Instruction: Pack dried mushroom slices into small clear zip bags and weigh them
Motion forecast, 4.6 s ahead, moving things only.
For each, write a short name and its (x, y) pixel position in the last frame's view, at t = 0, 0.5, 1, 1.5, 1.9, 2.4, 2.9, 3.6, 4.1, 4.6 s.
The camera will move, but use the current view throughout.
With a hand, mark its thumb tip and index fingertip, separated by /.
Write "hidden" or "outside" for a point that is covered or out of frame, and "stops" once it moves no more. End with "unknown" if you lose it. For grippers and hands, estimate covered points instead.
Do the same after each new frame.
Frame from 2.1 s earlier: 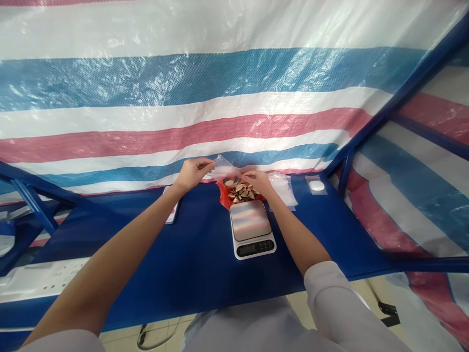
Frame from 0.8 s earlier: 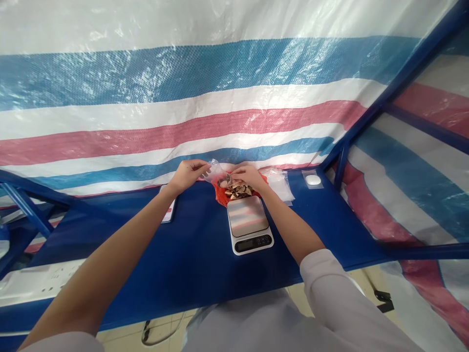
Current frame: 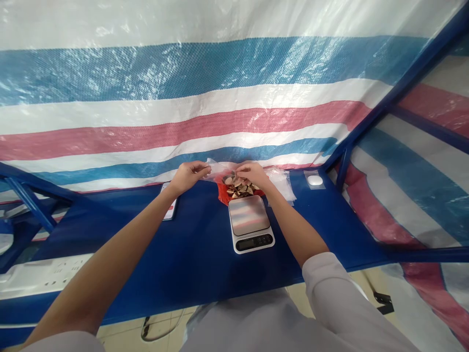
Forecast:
small clear zip bag: (221, 171) (220, 178) (224, 171) (226, 165) (235, 163) (229, 166) (235, 165) (241, 167) (242, 168) (238, 172)
left hand: (214, 169)/(209, 171) (215, 174)/(213, 178) (217, 168)/(214, 173) (223, 159)/(219, 163) (232, 157)/(229, 162) (227, 160)/(223, 165) (234, 159)/(230, 163) (240, 161)/(237, 167) (244, 158)/(239, 163) (241, 161)/(237, 162)
right hand: (236, 174)/(235, 175) (233, 181)/(232, 182) (236, 174)/(235, 173) (241, 170)/(239, 167) (251, 168)/(249, 166) (241, 173)/(240, 173) (246, 173)/(246, 173) (252, 178)/(250, 178) (255, 173)/(254, 174) (251, 178)/(249, 180)

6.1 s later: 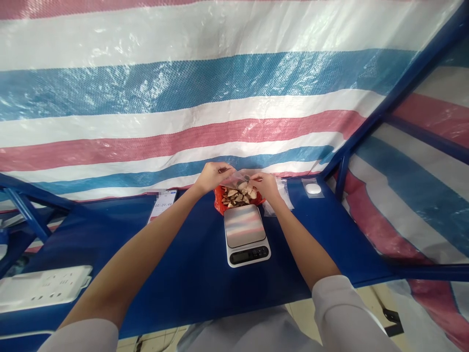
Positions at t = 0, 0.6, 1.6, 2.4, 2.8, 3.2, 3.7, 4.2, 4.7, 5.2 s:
left hand: (236, 171)/(234, 175) (225, 173)/(222, 178) (230, 172)/(228, 174) (230, 169)/(227, 175) (232, 175)/(229, 180) (231, 174)/(230, 177) (232, 175)/(230, 179) (231, 172)/(228, 173) stops

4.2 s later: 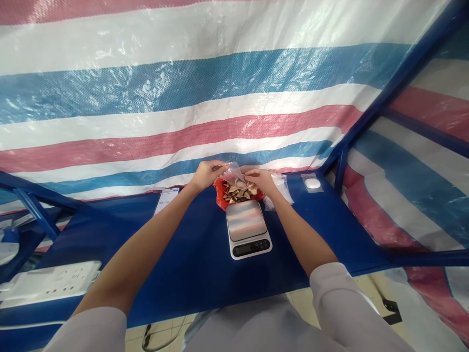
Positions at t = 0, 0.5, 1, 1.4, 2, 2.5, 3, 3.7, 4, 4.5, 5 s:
small clear zip bag: (232, 173) (232, 172) (232, 171) (231, 171) (231, 174) (228, 171) (231, 183) (235, 191) (233, 195) (234, 200) (245, 198)
left hand: (232, 168)/(229, 170) (228, 168)/(225, 172) (230, 166)/(227, 170) (227, 165)/(225, 167) (223, 167)/(220, 171) (220, 170)/(216, 168) (222, 176)/(217, 182) (227, 188)/(226, 191) (224, 187)/(226, 188) (237, 192)/(236, 193) (251, 189)/(249, 191)
right hand: (244, 177)/(244, 176) (243, 177)/(245, 175) (243, 178)/(244, 173) (245, 175)/(249, 173) (242, 178)/(244, 177) (243, 173)/(245, 172) (249, 182)/(248, 178) (249, 187)/(249, 186) (249, 190)/(248, 190) (250, 190)/(249, 188) (256, 190)/(254, 187)

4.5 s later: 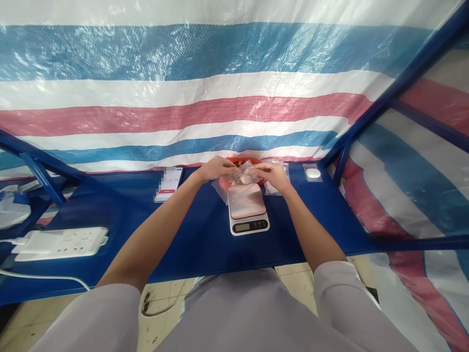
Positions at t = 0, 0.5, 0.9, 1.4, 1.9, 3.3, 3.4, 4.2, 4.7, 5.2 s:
small clear zip bag: (236, 180) (247, 178) (266, 178) (280, 171) stops
left hand: (241, 171)/(239, 173) (254, 169)/(252, 172) (267, 163)/(264, 166) (278, 180)/(280, 175) (281, 190)/(281, 186) (278, 186)/(279, 185) (280, 188)/(280, 185) (287, 190)/(281, 183) (255, 189)/(255, 185) (217, 200)/(214, 188)
right hand: (252, 171)/(251, 170) (258, 172)/(256, 169) (279, 167)/(277, 167) (285, 158)/(285, 160) (284, 161)/(282, 159) (275, 169)/(270, 168) (275, 172)/(269, 169) (279, 171)/(272, 168) (277, 189)/(272, 184) (267, 197)/(265, 187)

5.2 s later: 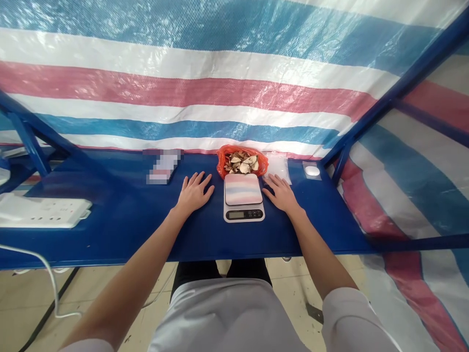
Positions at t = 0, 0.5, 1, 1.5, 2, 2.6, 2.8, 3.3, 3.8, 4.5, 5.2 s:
small clear zip bag: (278, 167) (278, 167) (278, 167) (278, 167) (278, 167) (278, 167) (275, 166) (274, 166) (275, 167) (247, 167) (225, 163)
left hand: (212, 186)/(210, 174) (215, 186)/(212, 174) (215, 186)/(213, 174) (215, 186)/(213, 174) (210, 181)/(207, 171) (209, 173)/(207, 164) (210, 174)/(208, 164) (210, 174)/(208, 164) (209, 171)/(209, 164) (241, 159)/(239, 159) (223, 153)/(218, 144)

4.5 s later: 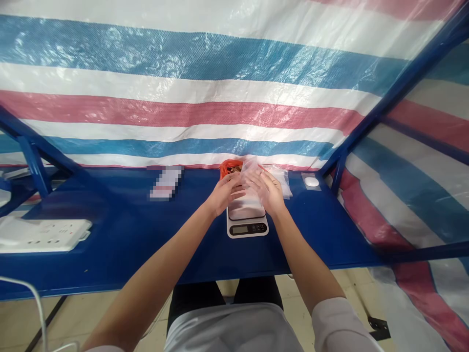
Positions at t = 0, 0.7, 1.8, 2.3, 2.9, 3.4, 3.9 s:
small clear zip bag: (251, 182) (230, 179) (225, 189) (229, 188) (229, 189) (229, 185) (228, 183)
left hand: (244, 175)/(242, 175) (227, 169)/(222, 161) (232, 168)/(230, 180) (231, 173)/(229, 182) (229, 179)/(226, 186) (238, 188)/(226, 165) (238, 188)/(223, 164)
right hand: (261, 172)/(257, 173) (252, 166)/(244, 168) (234, 177)/(231, 181) (237, 176)/(232, 176) (241, 177)/(237, 180) (237, 177)/(234, 178) (233, 178)/(230, 178)

